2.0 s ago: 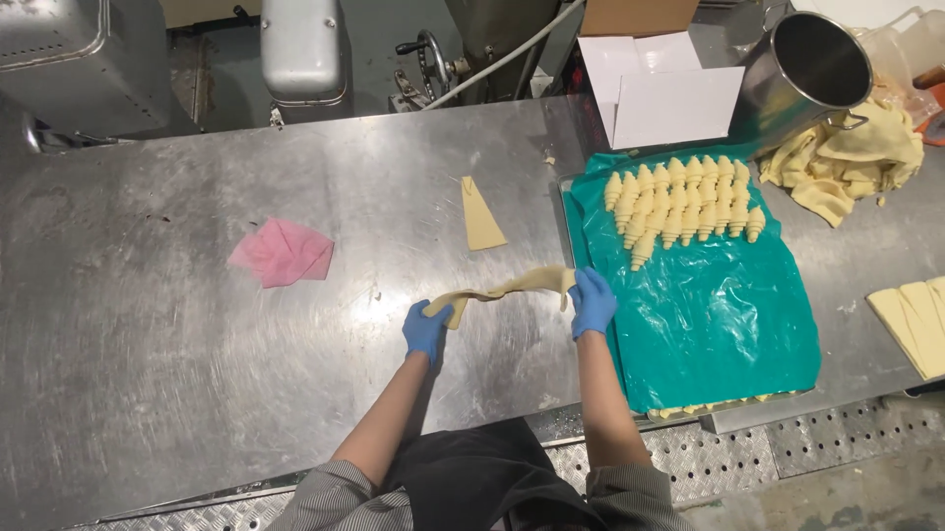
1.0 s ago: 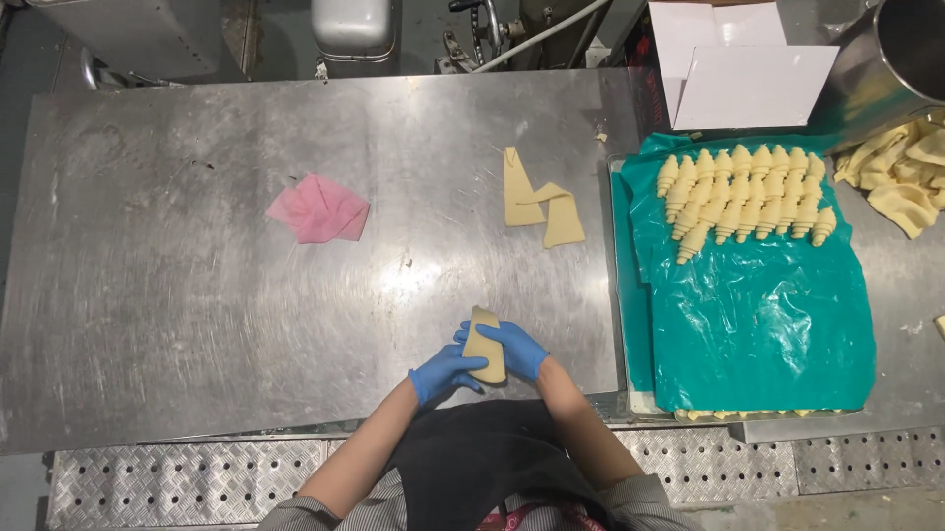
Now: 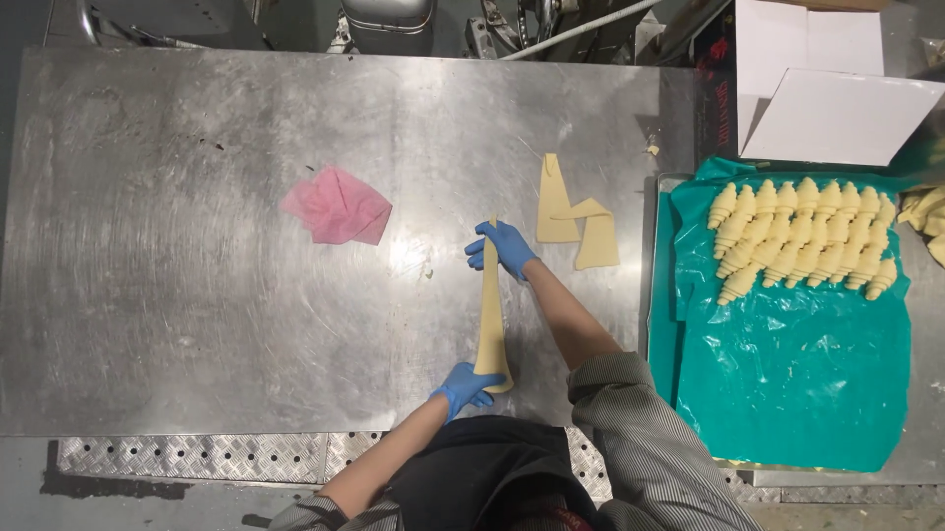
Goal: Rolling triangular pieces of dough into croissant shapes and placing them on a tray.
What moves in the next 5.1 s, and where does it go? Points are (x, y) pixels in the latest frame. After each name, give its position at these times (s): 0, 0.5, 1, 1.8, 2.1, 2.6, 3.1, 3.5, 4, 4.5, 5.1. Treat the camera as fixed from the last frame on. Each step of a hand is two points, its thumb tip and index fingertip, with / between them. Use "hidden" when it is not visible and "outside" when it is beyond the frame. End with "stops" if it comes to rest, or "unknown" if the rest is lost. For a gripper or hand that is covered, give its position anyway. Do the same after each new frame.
dough triangle for a croissant: (492, 324) (490, 325) (492, 315) (493, 313) (494, 309) (493, 301) (494, 306) (492, 300) (492, 295) (534, 340) (584, 378)
left hand: (504, 376)/(496, 384) (504, 371)/(490, 397) (489, 383)/(487, 365) (483, 396)/(492, 368) (489, 381)/(493, 347) (496, 367)/(496, 333) (506, 371)/(508, 334) (506, 342)/(507, 308) (502, 324)/(503, 299) (528, 332)/(537, 320) (596, 392)/(596, 361)
right hand: (482, 225)/(475, 232) (478, 230)/(494, 199) (502, 377)/(504, 361) (504, 387)/(501, 360) (500, 374)/(499, 341) (498, 348)/(504, 315) (527, 359)/(533, 330) (528, 360)/(536, 332) (528, 359)/(535, 332) (554, 347)/(543, 329) (615, 394)/(613, 396)

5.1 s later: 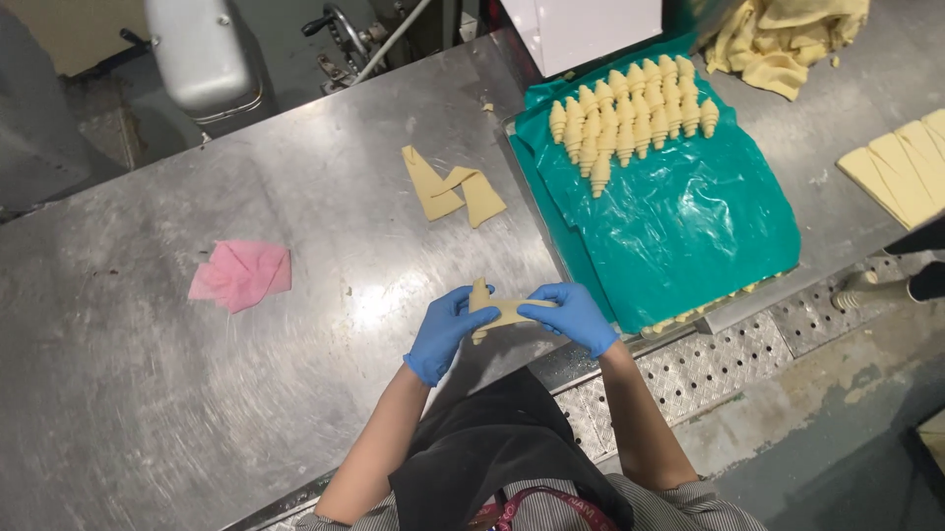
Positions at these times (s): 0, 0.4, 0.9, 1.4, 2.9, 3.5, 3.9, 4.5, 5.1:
dough triangle for a croissant: (487, 310) (539, 309) (608, 313) (668, 274) (625, 179) stops
dough triangle for a croissant: (480, 196) (480, 196) (480, 196) (480, 196) (480, 196) (477, 214) (478, 211) (490, 300) (473, 349)
left hand: (495, 314)/(493, 292) (548, 311)/(550, 290) (615, 315)/(619, 303) (681, 278)/(677, 261) (564, 275)/(572, 278) (463, 327)/(475, 323) (406, 342)/(404, 329) (466, 306)/(477, 299) (483, 357)/(484, 342)
right hand: (520, 311)/(523, 315) (561, 313)/(561, 316) (626, 324)/(621, 318) (691, 287)/(690, 277) (617, 183)/(625, 173) (490, 196)/(485, 182) (478, 188)/(478, 187) (504, 276)/(488, 275) (468, 320)/(455, 337)

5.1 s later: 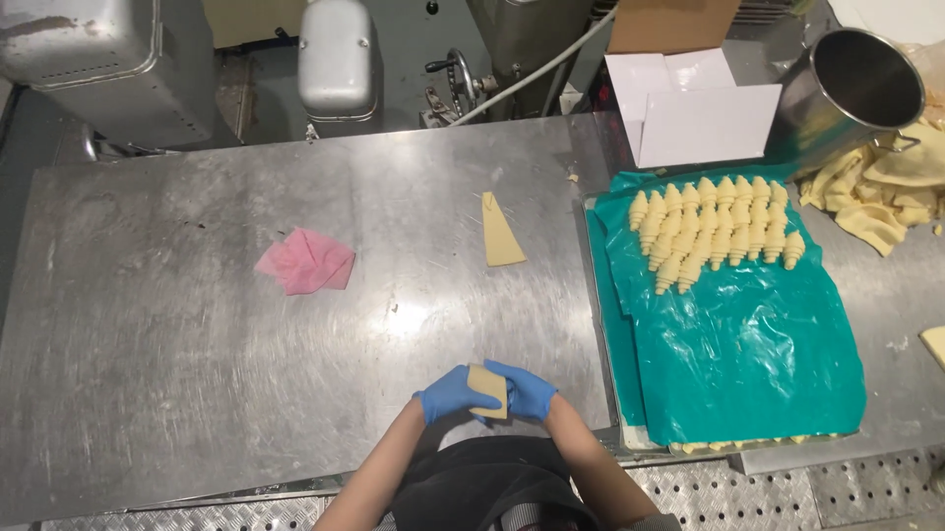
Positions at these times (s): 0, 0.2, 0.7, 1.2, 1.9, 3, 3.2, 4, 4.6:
dough triangle for a croissant: (487, 391) (468, 384) (443, 343) (435, 330) (436, 333) (437, 336) (439, 337) (436, 318) (433, 314)
left hand: (496, 402)/(501, 388) (481, 407)/(484, 402) (460, 389)/(461, 397) (462, 387)/(459, 398) (458, 390)/(455, 404) (436, 410)/(440, 391) (440, 429)/(446, 395) (449, 394)/(446, 357) (445, 358)/(444, 328)
right hand: (493, 362)/(475, 374) (462, 359)/(454, 359) (431, 265)/(428, 269) (412, 238)/(416, 236) (454, 337)/(450, 326) (461, 407)/(456, 385) (461, 415)/(453, 385) (448, 378)/(444, 345) (470, 350)/(469, 324)

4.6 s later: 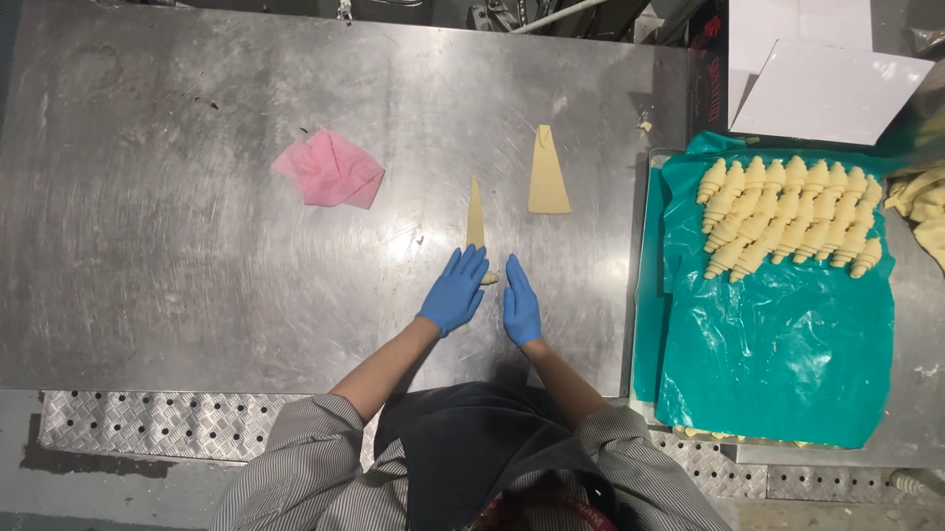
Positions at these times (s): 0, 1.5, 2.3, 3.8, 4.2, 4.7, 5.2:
dough triangle for a croissant: (475, 243) (513, 308) (525, 326) (550, 318) (554, 319) (570, 313) (613, 325)
left hand: (481, 291)/(485, 260) (519, 322)/(522, 304) (535, 343)/(542, 316) (564, 343)/(571, 314) (568, 342)/(573, 313) (578, 324)/(586, 306) (613, 311)/(632, 329)
right hand: (508, 287)/(511, 260) (536, 311)/(532, 318) (560, 348)/(560, 351) (588, 345)/(584, 331) (594, 339)/(589, 323) (607, 330)/(603, 317) (645, 342)/(623, 306)

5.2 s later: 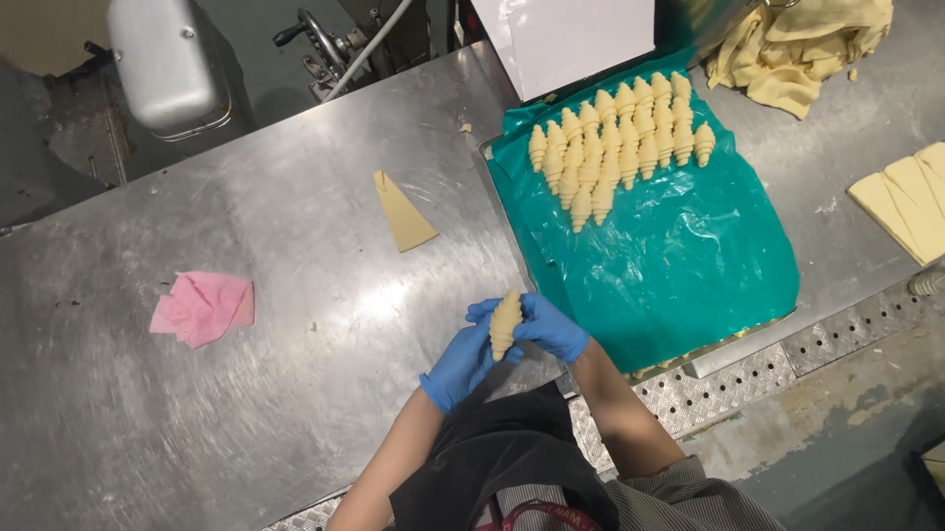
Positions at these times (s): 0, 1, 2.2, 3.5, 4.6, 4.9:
dough triangle for a croissant: (505, 323) (620, 199) stops
dough triangle for a croissant: (403, 217) (402, 217) (410, 399) (395, 331) (385, 337) (389, 338)
left hand: (488, 314)/(516, 321) (413, 232)/(394, 239) (428, 423)/(443, 405) (434, 393)/(442, 396) (412, 402)/(407, 391) (411, 387)/(409, 382)
right hand: (508, 335)/(486, 309) (597, 223)/(616, 208) (411, 393)/(402, 377) (372, 233)/(371, 238) (421, 397)/(418, 385) (417, 388)/(419, 381)

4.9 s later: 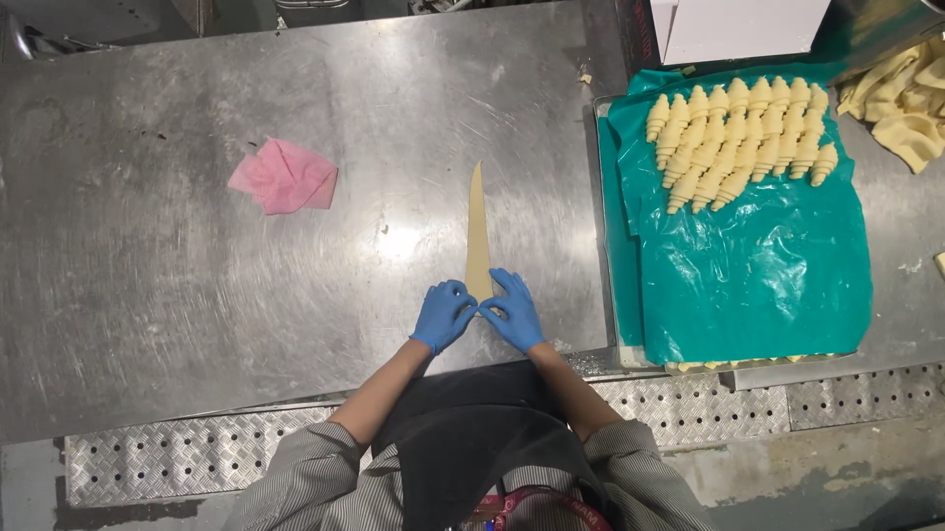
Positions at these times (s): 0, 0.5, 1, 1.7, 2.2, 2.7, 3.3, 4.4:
dough triangle for a croissant: (477, 254) (481, 258) (477, 259) (471, 251) (472, 237) (495, 238) (541, 291) (560, 290)
left hand: (476, 309)/(475, 303) (474, 353)/(480, 318) (482, 349)/(482, 311) (480, 320)/(483, 288) (481, 272)/(485, 245) (497, 245)/(497, 231) (546, 292)/(550, 273) (570, 292)/(576, 271)
right hand: (481, 311)/(483, 306) (491, 346)/(487, 312) (487, 335)/(485, 301) (510, 275)/(511, 245) (510, 273)/(512, 245) (518, 257)/(525, 230) (563, 294)/(566, 304) (595, 296)/(593, 291)

